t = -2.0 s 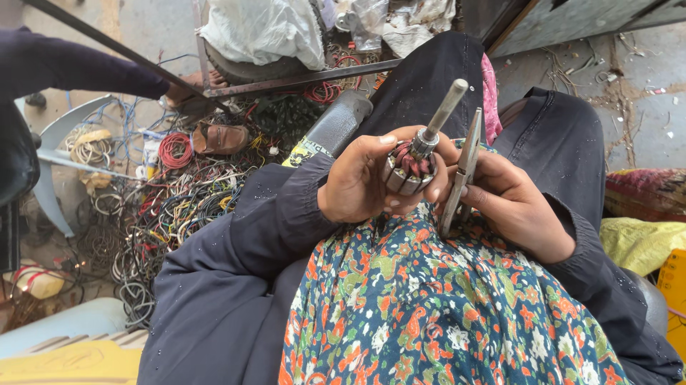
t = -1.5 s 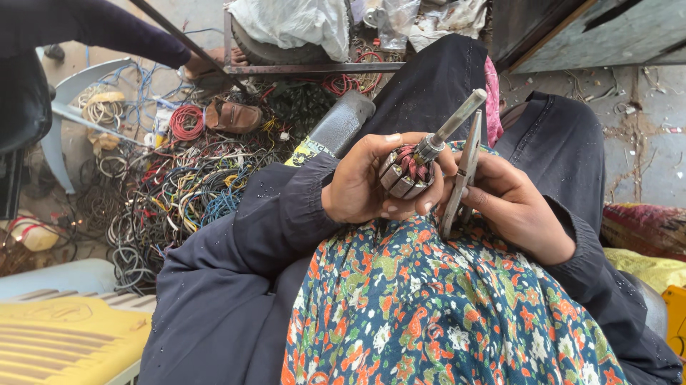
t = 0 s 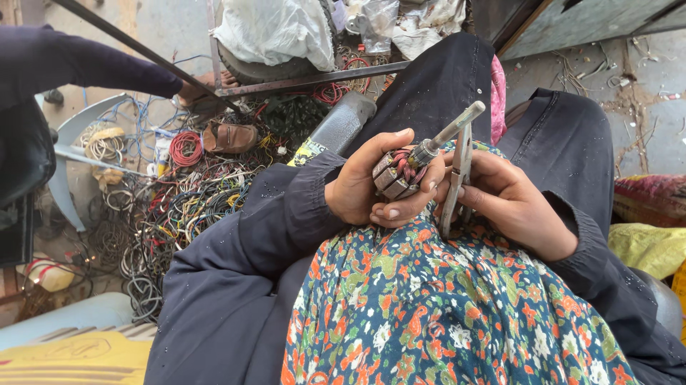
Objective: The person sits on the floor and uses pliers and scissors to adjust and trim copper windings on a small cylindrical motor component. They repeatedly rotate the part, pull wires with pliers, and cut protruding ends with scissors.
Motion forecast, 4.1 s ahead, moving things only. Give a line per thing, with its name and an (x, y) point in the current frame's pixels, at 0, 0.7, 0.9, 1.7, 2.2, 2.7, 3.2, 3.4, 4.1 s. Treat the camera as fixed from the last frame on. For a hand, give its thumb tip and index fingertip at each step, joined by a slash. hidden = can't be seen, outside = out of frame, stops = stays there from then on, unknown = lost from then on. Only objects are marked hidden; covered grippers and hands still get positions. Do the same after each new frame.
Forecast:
copper-wound motor armature with steel shaft: (404, 170) (453, 162) (469, 162) (480, 166) (468, 132) (415, 129) (372, 143) (371, 145) (400, 129)
metal long-nose pliers: (459, 173) (495, 171) (505, 173) (510, 175) (492, 174) (457, 173) (429, 176) (429, 177) (454, 176)
left hand: (405, 127)/(421, 189) (458, 119)/(475, 181) (472, 117)/(490, 179) (486, 121)/(497, 185) (441, 101)/(502, 129) (382, 110)/(437, 113) (339, 126)/(393, 135) (338, 131)/(390, 143) (386, 129)/(418, 107)
right hand: (461, 188)/(444, 161) (491, 190)/(477, 170) (500, 192)/(488, 162) (506, 192)/(490, 158) (491, 193)/(477, 162) (457, 191)/(439, 160) (433, 194)/(413, 169) (431, 196)/(411, 170) (450, 199)/(431, 169)

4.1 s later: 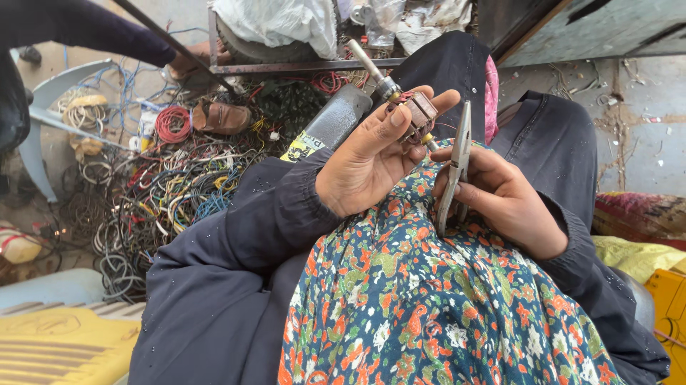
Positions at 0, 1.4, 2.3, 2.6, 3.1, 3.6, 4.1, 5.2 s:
copper-wound motor armature with steel shaft: (409, 110) (514, 147) (513, 139) (494, 122) (452, 102) (435, 107) (434, 110) (441, 109)
metal long-nose pliers: (458, 165) (571, 197) (635, 200) (554, 189) (504, 181) (486, 174) (485, 176) (572, 165)
left hand: (396, 108)/(429, 90) (522, 163)/(531, 137) (522, 152)/(527, 123) (504, 132)/(501, 100) (461, 117)/(453, 77) (448, 121)/(438, 83) (446, 126)/(436, 87) (448, 128)/(447, 85)
right hand: (453, 187)/(435, 156) (525, 204)/(526, 184) (600, 201)/(591, 198) (568, 188)/(528, 168) (498, 201)/(484, 164) (489, 201)/(469, 158) (477, 195)/(465, 157) (567, 168)/(552, 165)

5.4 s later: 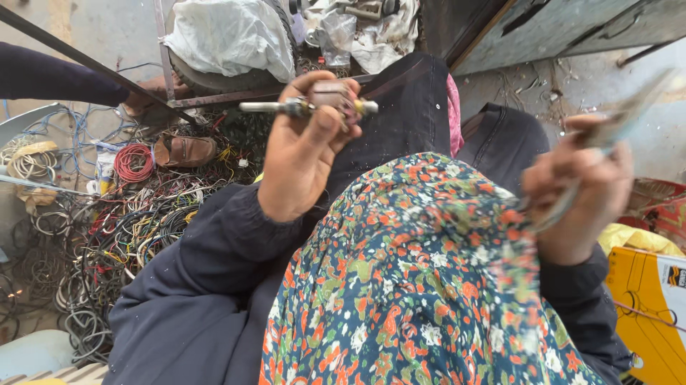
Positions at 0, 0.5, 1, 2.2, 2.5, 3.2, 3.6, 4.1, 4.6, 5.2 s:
copper-wound motor armature with steel shaft: (327, 102) (393, 155) (384, 146) (403, 142) (408, 154) (420, 170) (427, 158) (427, 160) (395, 118) (373, 142)
metal long-nose pliers: (600, 139) (490, 177) (447, 171) (440, 183) (447, 170) (470, 180) (483, 177) (478, 170) (586, 179) (478, 163)
left hand: (324, 112)/(327, 75) (376, 148)/(405, 134) (359, 115)/(400, 148) (380, 122)/(417, 130) (392, 130)/(419, 134) (412, 159)/(448, 147) (430, 183)/(452, 142) (436, 187)/(452, 139) (400, 138)/(410, 104) (390, 136)/(399, 124)
right hand: (577, 158)/(564, 133) (456, 190)/(452, 169) (452, 191)/(427, 153) (429, 214)/(423, 170) (443, 188)/(446, 142) (470, 197)/(446, 196) (482, 192)/(458, 195) (478, 185)/(455, 182) (615, 162)/(580, 153) (480, 181)/(452, 178)

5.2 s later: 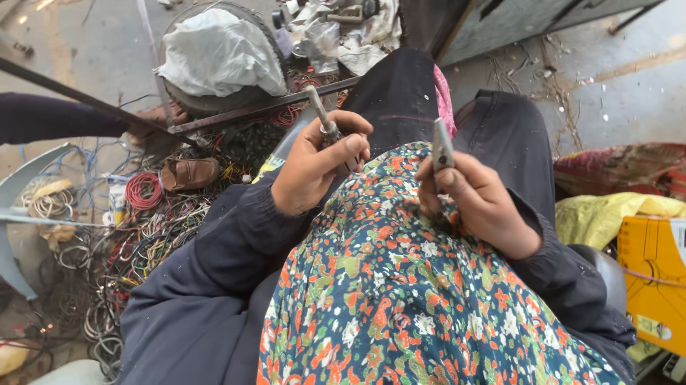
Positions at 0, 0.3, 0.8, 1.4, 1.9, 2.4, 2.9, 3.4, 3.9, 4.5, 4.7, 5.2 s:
copper-wound motor armature with steel shaft: (341, 150) (334, 149) (329, 162) (306, 178) (306, 185) (338, 172) (360, 157) (371, 155) (371, 151) (361, 144) (358, 144) (346, 141)
metal long-nose pliers: (443, 158) (417, 163) (402, 171) (377, 185) (378, 189) (403, 176) (423, 174) (435, 175) (430, 183) (416, 192) (416, 195) (420, 184)
left hand: (356, 142)/(364, 130) (357, 151)/(367, 122) (359, 160)/(367, 151) (315, 153)/(329, 145) (291, 150)/(328, 145) (323, 147)/(360, 139) (341, 131)/(383, 138) (359, 129)/(406, 136) (360, 132)/(408, 125) (350, 129)/(374, 123) (348, 128)/(369, 123) (336, 123)/(355, 117)
right hand: (446, 175)/(421, 176) (422, 178)/(405, 183) (409, 183)/(391, 188) (391, 197)/(367, 189) (390, 203)/(368, 192) (407, 190)/(387, 180) (428, 188)/(405, 172) (440, 191)/(420, 175) (434, 198)/(417, 183) (425, 207)/(411, 189) (424, 210)/(409, 185) (424, 206)/(415, 176)

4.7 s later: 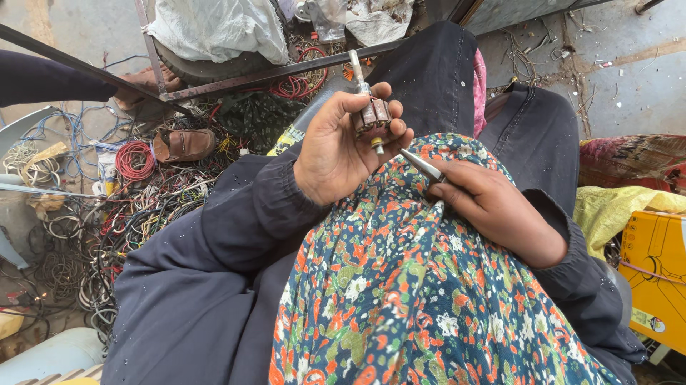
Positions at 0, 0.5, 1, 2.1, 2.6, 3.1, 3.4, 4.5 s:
copper-wound motor armature with steel shaft: (371, 113) (358, 110) (337, 95) outside outside outside outside outside
metal long-nose pliers: (431, 172) (436, 161) (424, 150) outside outside outside (614, 13) (450, 44)
left hand: (361, 95)/(384, 90) (347, 89)/(368, 82) (319, 71)/(341, 70) outside outside outside outside outside
right hand: (439, 190)/(423, 161) (438, 185)/(431, 152) (426, 179)/(419, 150) outside outside (564, 8)/outside (547, 14)/(550, 7) (452, 61)/(432, 38)

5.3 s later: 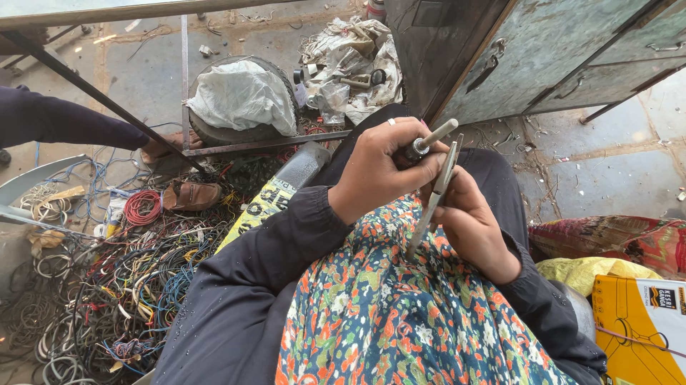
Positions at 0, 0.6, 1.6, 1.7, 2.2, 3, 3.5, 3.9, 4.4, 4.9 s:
copper-wound motor armature with steel shaft: (412, 153) (418, 157) (412, 156) (408, 158) (418, 169) (379, 154) (410, 167) (413, 162) (455, 212) (458, 238)
metal long-nose pliers: (439, 187) (454, 194) (461, 191) (480, 184) (495, 180) (433, 195) (446, 190) (488, 197) (567, 237) (549, 233)
left hand: (439, 159)/(439, 149) (439, 165)/(440, 155) (436, 158)/(438, 151) (438, 161)/(435, 156) (441, 177)/(440, 170) (404, 145)/(403, 145) (436, 166)/(433, 162) (438, 165)/(437, 164) (482, 222)/(485, 213) (481, 255)/(486, 239)
right hand: (435, 209)/(428, 172) (434, 204)/(433, 176) (444, 201)/(437, 180) (461, 192)/(456, 174) (464, 187)/(466, 166) (430, 216)/(416, 166) (432, 204)/(422, 188) (476, 203)/(463, 205) (522, 233)/(528, 216) (511, 230)/(513, 230)

